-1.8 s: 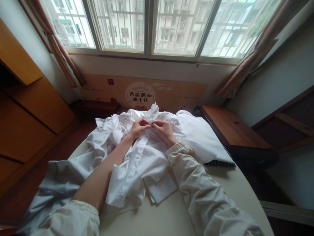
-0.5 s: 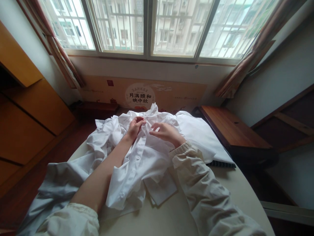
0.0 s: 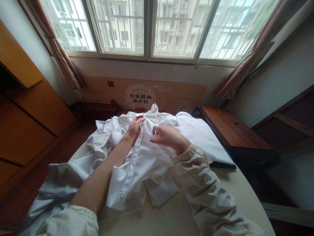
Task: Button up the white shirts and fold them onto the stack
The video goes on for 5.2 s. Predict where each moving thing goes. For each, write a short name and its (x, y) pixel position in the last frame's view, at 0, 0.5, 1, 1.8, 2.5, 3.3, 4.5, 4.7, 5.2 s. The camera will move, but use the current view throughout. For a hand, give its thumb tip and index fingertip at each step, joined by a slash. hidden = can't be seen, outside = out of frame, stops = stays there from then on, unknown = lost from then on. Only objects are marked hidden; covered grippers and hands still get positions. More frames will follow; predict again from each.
left hand: (145, 119)/(143, 116) (149, 122)/(147, 121) (146, 144)/(140, 140) (148, 139)/(144, 138) (150, 128)/(147, 130) (153, 123)/(148, 129) (154, 124)/(152, 128) (154, 124)/(152, 126) (154, 126)/(152, 124)
right hand: (151, 140)/(154, 136) (151, 141)/(154, 139) (153, 141)/(154, 142) (156, 129)/(158, 130) (149, 128)/(149, 130) (151, 126)/(148, 127) (150, 126)/(151, 129) stops

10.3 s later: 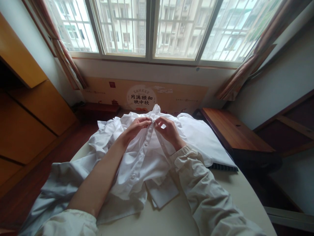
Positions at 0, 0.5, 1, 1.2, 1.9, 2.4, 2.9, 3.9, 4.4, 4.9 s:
left hand: (153, 123)/(153, 124) (154, 123)/(152, 124) (146, 115)/(144, 116) (145, 115)/(143, 116) (146, 137)/(141, 137) (151, 128)/(149, 128) (154, 127)/(155, 126) (155, 125)/(156, 126) (155, 122)/(155, 123) (154, 122)/(154, 125)
right hand: (156, 125)/(155, 126) (155, 123)/(154, 125) (150, 134)/(159, 133) (149, 139)/(158, 137) (156, 131)/(158, 137) (157, 127)/(156, 127) (155, 125)/(154, 124) (154, 125)/(152, 124) stops

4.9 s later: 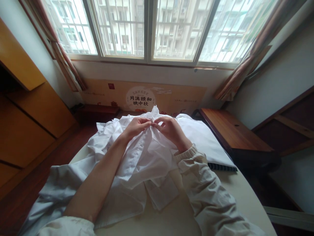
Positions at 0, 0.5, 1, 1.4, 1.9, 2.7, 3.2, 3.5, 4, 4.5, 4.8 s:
white button-up shirt: (148, 147) (147, 147) (147, 148) (147, 148) (147, 148) (146, 148) (147, 148) (147, 149) (148, 156) (150, 159) (148, 159)
left hand: (153, 123)/(153, 126) (153, 122)/(153, 125) (152, 123)/(151, 125) (152, 123)/(151, 126) (151, 123)/(152, 125) (148, 118)/(147, 119) (152, 121)/(151, 123) (154, 121)/(152, 125) (159, 138)/(157, 141) (152, 134)/(148, 132) (155, 144)/(153, 142)
right hand: (152, 124)/(153, 125) (152, 123)/(153, 122) (151, 123)/(152, 124) (152, 124)/(152, 126) (153, 124)/(153, 127) (151, 132)/(151, 124) (152, 125)/(155, 125) (152, 125)/(155, 125) (156, 140)/(159, 141) (160, 163)/(162, 161) (159, 143)/(164, 150)

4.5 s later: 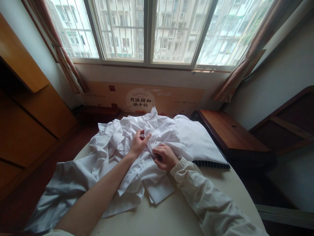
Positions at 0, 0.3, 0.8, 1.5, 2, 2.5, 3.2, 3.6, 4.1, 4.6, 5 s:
left hand: (150, 134)/(146, 132) (153, 143)/(151, 141) (153, 138)/(150, 145) (148, 139)/(147, 139) (154, 135)/(154, 135) (151, 133)/(153, 134) (151, 135)/(153, 134) (151, 135)/(154, 135) (152, 135)/(155, 136) (153, 135)/(155, 134) (151, 134)/(153, 133)
right hand: (157, 160)/(159, 159) (157, 142)/(161, 148) (155, 125)/(157, 127) (155, 134)/(156, 137) (155, 133)/(156, 135) (154, 133)/(154, 134) (153, 133)/(154, 133) (153, 134)/(155, 134) (153, 133)/(154, 133) (155, 132)/(156, 133) (156, 131)/(156, 133)

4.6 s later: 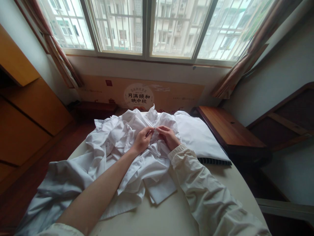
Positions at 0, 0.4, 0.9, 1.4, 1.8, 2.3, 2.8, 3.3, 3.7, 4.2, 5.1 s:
left hand: (153, 133)/(156, 131) (152, 131)/(153, 130) (144, 127)/(144, 129) (142, 124)/(144, 127) (140, 125)/(142, 129) (154, 130)/(150, 130) (150, 129)/(146, 128) (149, 131)/(146, 133) (146, 127)/(142, 135) (144, 131)/(144, 130) (150, 128)/(151, 129)
right hand: (156, 129)/(157, 130) (156, 128)/(156, 130) (157, 128)/(158, 131) (152, 133)/(152, 132) (157, 134)/(160, 136) (154, 137)/(157, 138) (154, 137)/(157, 139) (156, 123)/(157, 122) (151, 128)/(154, 130) (154, 130)/(154, 131) (152, 129)/(151, 130)

